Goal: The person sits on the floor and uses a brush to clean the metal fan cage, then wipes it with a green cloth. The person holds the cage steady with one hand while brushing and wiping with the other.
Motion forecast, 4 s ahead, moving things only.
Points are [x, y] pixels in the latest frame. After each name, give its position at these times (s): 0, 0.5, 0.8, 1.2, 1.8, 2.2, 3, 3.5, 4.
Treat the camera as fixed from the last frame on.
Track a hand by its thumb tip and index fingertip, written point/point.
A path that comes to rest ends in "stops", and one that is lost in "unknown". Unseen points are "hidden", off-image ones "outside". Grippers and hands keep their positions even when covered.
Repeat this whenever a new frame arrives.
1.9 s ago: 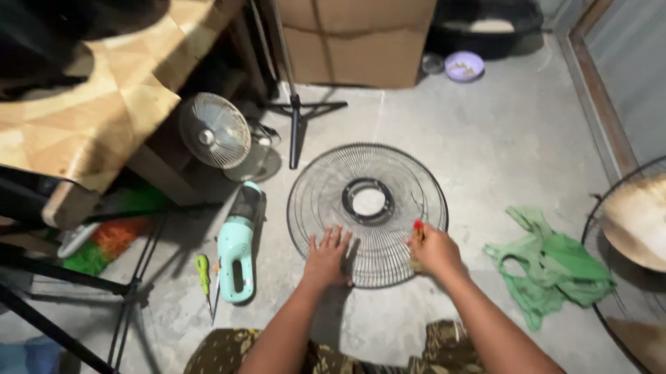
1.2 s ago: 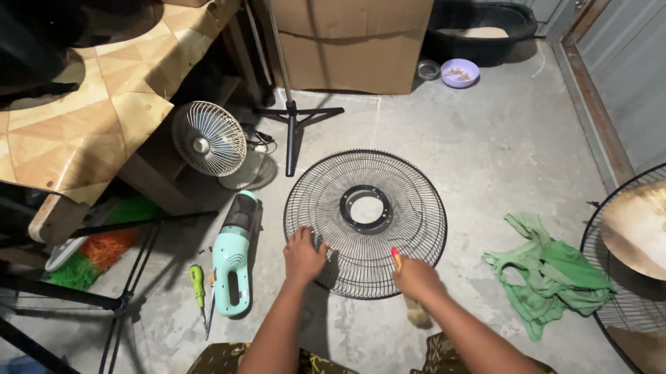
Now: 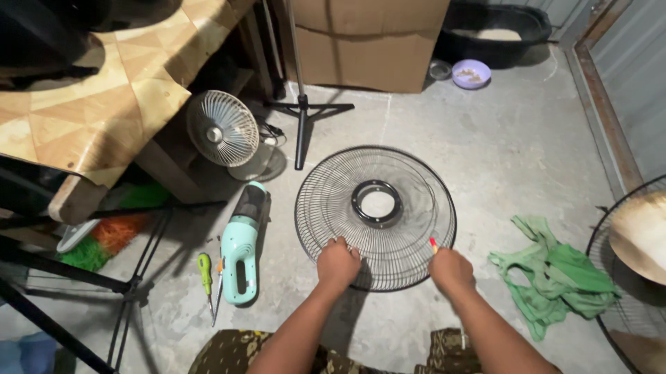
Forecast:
paintbrush with red-tipped orange handle: [441, 262] [451, 242] [427, 232] [437, 230] [416, 240] [404, 245] [389, 264] [387, 257] [391, 244]
left hand: [355, 250]/[343, 246] [365, 264]/[355, 243] [360, 274]/[339, 235] [357, 263]/[341, 247] [367, 288]/[348, 240] stops
right hand: [439, 260]/[441, 261] [443, 222]/[454, 232] [418, 232]/[422, 224] [434, 226]/[437, 223] [414, 237]/[412, 239] [402, 250]/[405, 243] [395, 275]/[387, 267] [390, 268]/[381, 255] [392, 253]/[385, 243]

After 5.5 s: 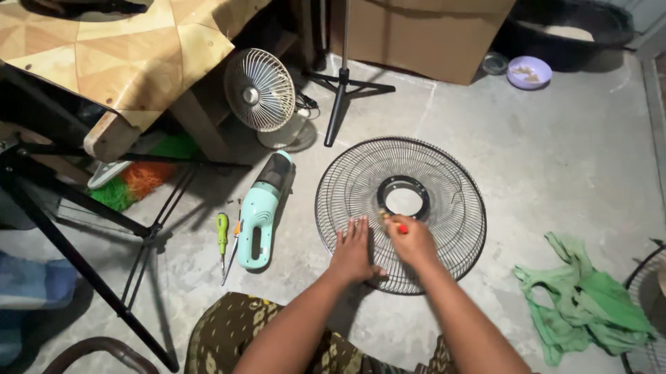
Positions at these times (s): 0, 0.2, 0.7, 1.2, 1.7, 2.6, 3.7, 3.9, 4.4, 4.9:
paintbrush with red-tipped orange handle: [392, 221] [430, 220] [391, 223] [380, 256] [393, 282] [407, 252] [436, 260] [392, 288] [487, 249] [519, 219]
left hand: [385, 277]/[363, 220] [384, 275]/[361, 217] [400, 277]/[370, 219] [345, 261]/[354, 220] [359, 272]/[355, 218] [362, 277]/[356, 220] [379, 279]/[379, 228] [374, 274]/[381, 231] [372, 262]/[380, 233] [371, 262]/[379, 232]
right hand: [387, 222]/[390, 220] [425, 223]/[430, 218] [383, 229]/[384, 213] [377, 266]/[368, 248] [392, 295]/[388, 277] [404, 265]/[400, 255] [426, 265]/[427, 257] [385, 285]/[386, 275] [491, 238]/[485, 239] [520, 267]/[540, 270]

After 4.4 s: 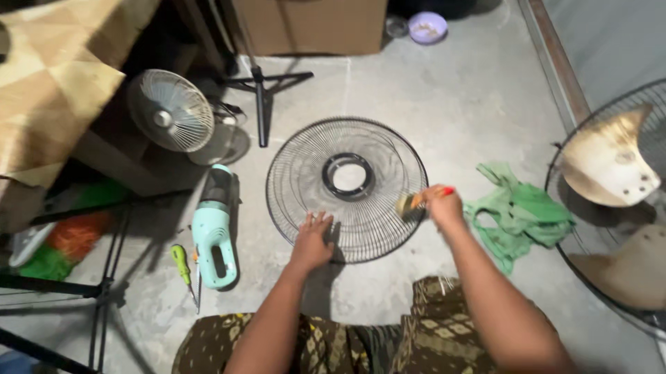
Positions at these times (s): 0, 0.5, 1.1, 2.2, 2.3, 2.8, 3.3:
paintbrush with red-tipped orange handle: [420, 199] [437, 164] stops
green cloth: [517, 215] [517, 215] [513, 204] [361, 187] [358, 187] [323, 206] [340, 211]
left hand: [331, 246]/[330, 217] [329, 247]/[329, 216] [329, 244]/[330, 211] [339, 199]/[343, 188] [333, 199]/[333, 187] [291, 186]/[313, 179] [320, 216]/[298, 180]
right hand: [427, 190]/[423, 193] [459, 209]/[476, 206] [504, 210]/[540, 209] [355, 224]/[353, 211] [354, 227]/[349, 210] [367, 225]/[358, 213] [384, 198]/[368, 193]

